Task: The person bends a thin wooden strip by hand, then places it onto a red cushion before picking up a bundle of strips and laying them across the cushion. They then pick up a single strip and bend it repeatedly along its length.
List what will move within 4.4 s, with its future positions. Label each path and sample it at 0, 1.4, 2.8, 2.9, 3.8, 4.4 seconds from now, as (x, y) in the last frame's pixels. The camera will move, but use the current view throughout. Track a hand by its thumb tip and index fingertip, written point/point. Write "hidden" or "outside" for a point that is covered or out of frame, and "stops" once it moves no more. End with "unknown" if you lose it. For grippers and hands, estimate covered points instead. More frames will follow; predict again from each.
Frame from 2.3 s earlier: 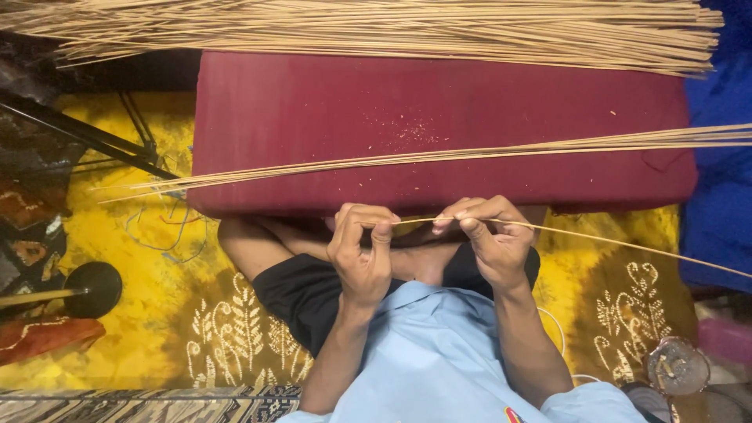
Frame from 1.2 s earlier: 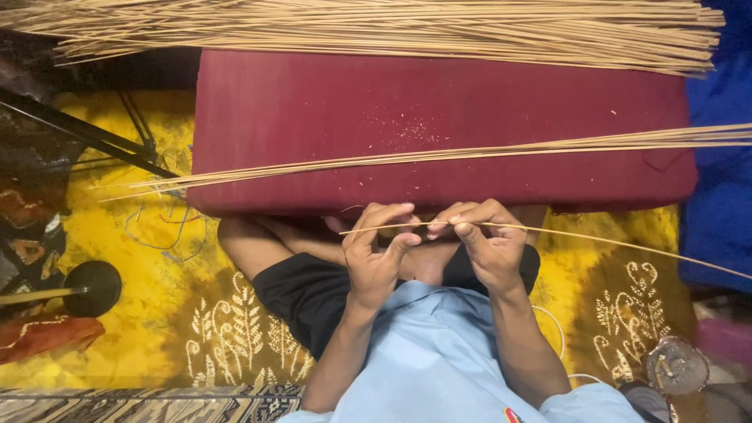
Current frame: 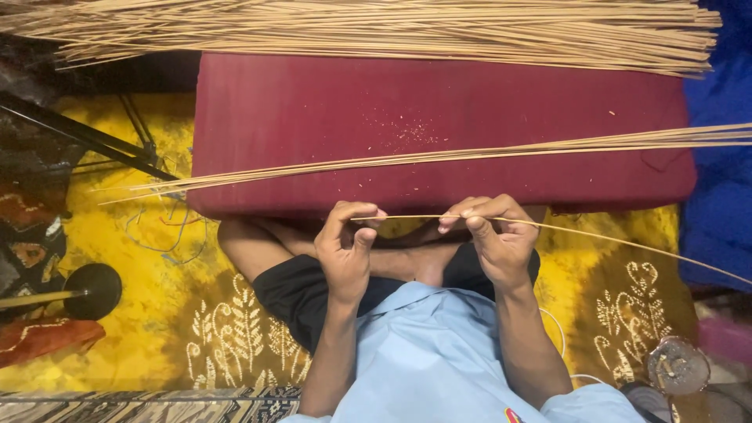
thin wooden strip: (558, 228) (550, 231) (520, 220) (518, 222) (514, 233) (514, 237)
left hand: (373, 227)/(380, 215) (411, 229)/(413, 231) (407, 225)/(412, 224) stops
right hand: (471, 218)/(466, 220) (447, 223)/(444, 225) (440, 223)/(433, 222) (440, 225)/(430, 226) (433, 227)/(426, 231) (433, 225)/(425, 238)

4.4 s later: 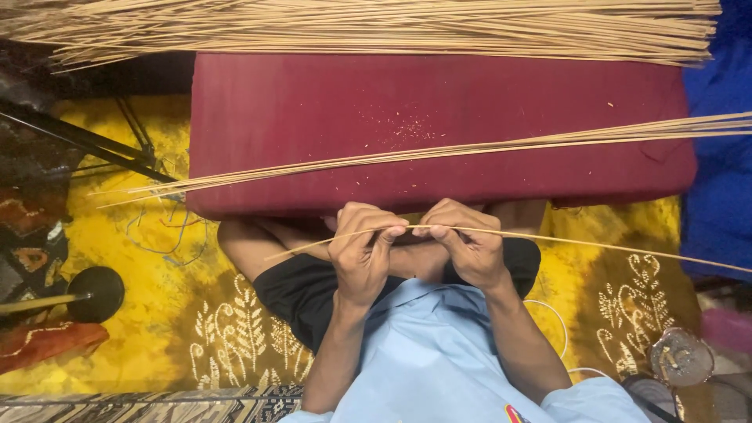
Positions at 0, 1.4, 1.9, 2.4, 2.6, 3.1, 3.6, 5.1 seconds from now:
thin wooden strip: (511, 234) (488, 222) (479, 222) (478, 215) (472, 219) (455, 219) (408, 226) (386, 229)
left hand: (404, 222)/(408, 223) (405, 224)/(404, 205) (404, 235)/(406, 233) (387, 221)/(394, 220) (403, 227)/(406, 222) (399, 235)/(397, 208) (396, 228)/(399, 227) (397, 226)/(400, 220)
right hand: (430, 224)/(422, 237) (445, 218)/(430, 229) (433, 220)/(418, 234) (458, 207)/(442, 212) (444, 216)/(430, 221) (430, 217)/(419, 223) (437, 218)/(421, 224) (433, 214)/(418, 221)

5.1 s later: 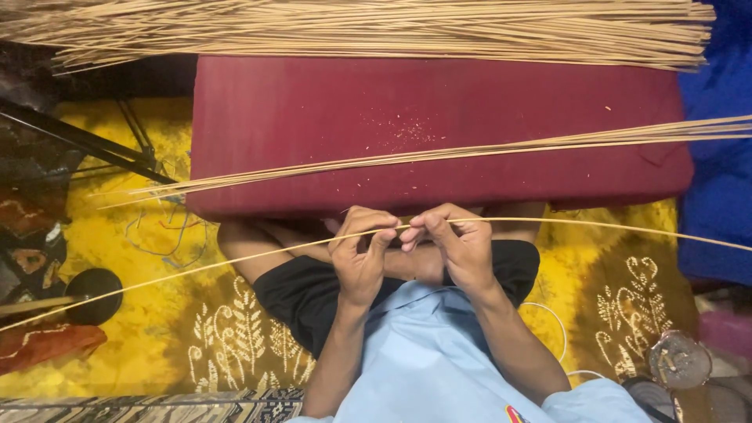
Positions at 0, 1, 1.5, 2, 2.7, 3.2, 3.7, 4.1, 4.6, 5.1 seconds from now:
thin wooden strip: (382, 230) (381, 212) (369, 224) (369, 173) (376, 172) (377, 171) (378, 171) (376, 175) (373, 168) (374, 176)
left hand: (393, 228)/(396, 222) (361, 217)/(354, 189) (391, 223)/(398, 219) (363, 171)/(376, 174) (393, 172)/(398, 171) (401, 170)/(400, 166) (383, 167)/(389, 177) (401, 174)/(402, 174) (393, 166)/(399, 169) (402, 176)/(405, 173)
right hand: (429, 215)/(415, 222) (452, 206)/(441, 207) (436, 208)/(426, 209) (446, 163)/(438, 166) (442, 161)/(432, 164) (441, 158)/(430, 161) (443, 158)/(427, 162) (438, 165)/(428, 164) (451, 157)/(441, 160) (450, 160)/(435, 165)

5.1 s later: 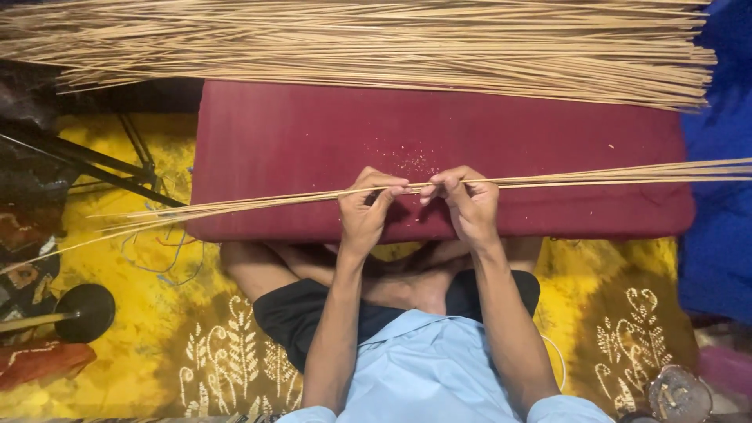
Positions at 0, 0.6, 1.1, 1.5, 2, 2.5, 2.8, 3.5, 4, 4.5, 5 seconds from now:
thin wooden strip: (376, 188) (380, 177) (380, 184) (375, 180) (360, 186) (367, 181) (369, 183) (360, 184) (344, 184) (333, 184) (332, 184)
left hand: (404, 188)/(406, 186) (374, 173)/(385, 175) (393, 183)/(400, 183) (377, 177)/(386, 179) (393, 183)/(399, 180) (386, 176)/(392, 175) (383, 178)/(389, 176) (390, 180)/(396, 177) (372, 174)/(383, 176) (372, 172)/(380, 175) (383, 176)/(386, 175)
right hand: (449, 176)/(435, 180) (461, 166)/(448, 171) (445, 171)/(434, 175) (443, 184)/(446, 147) (444, 170)/(431, 181) (447, 168)/(435, 180) (458, 169)/(446, 179) (445, 168)/(432, 170) (432, 179)/(427, 167) (422, 182)/(415, 190) (441, 173)/(431, 178)

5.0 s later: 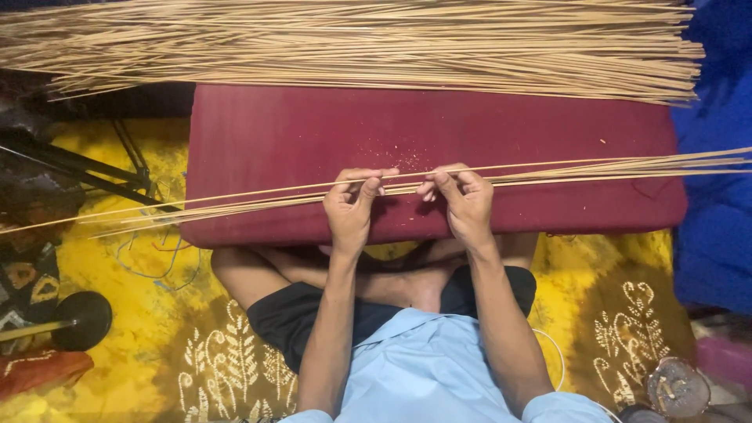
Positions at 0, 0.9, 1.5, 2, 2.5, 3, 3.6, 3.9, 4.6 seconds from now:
thin wooden strip: (329, 183) (330, 189) (327, 190) (337, 186) (329, 188) (317, 186) (309, 196) (300, 196) (277, 201)
left hand: (379, 175)/(382, 174) (386, 179)/(388, 178) (385, 178)/(385, 177) (375, 177)/(377, 177) (394, 182)/(394, 180) (390, 183)/(391, 183) (402, 192)/(402, 185) stops
right hand: (438, 171)/(429, 176) (453, 168)/(434, 181) (453, 164)/(437, 181) (464, 171)/(452, 175) (465, 176)/(450, 178) (452, 194)/(452, 169) (463, 185)/(462, 179) (473, 182)/(469, 178) (497, 183)/(483, 183)

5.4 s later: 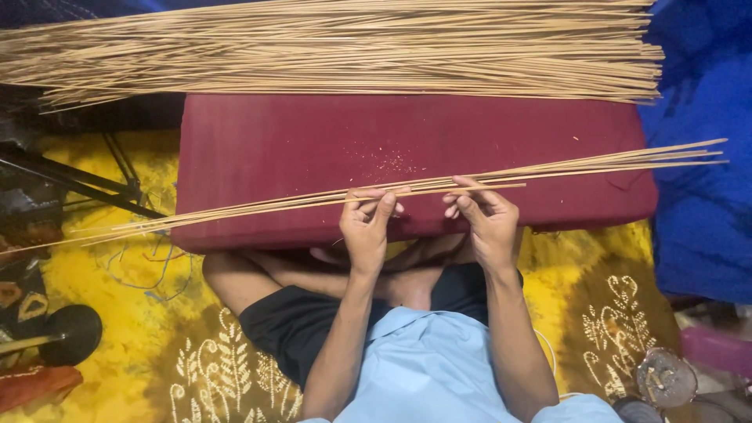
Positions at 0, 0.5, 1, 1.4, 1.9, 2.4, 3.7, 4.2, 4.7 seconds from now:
thin wooden strip: (268, 209) (267, 220) (267, 220) (268, 219) (270, 218) (279, 220) (295, 229) (287, 211) (284, 193)
left hand: (393, 194)/(384, 192) (362, 191)/(388, 185) (370, 192)/(394, 194) (365, 193)/(390, 193) (370, 194)/(394, 195) (380, 194)/(400, 186) (399, 202)/(407, 196) (401, 208)/(404, 202) (365, 207)/(371, 203)
right hand: (459, 197)/(458, 177) (477, 182)/(466, 187) (460, 191)/(450, 196) (468, 201)/(466, 220) (441, 204)/(488, 145) (449, 192)/(439, 201) (448, 208)/(467, 166) (499, 163)/(480, 175) (525, 158)/(503, 171)

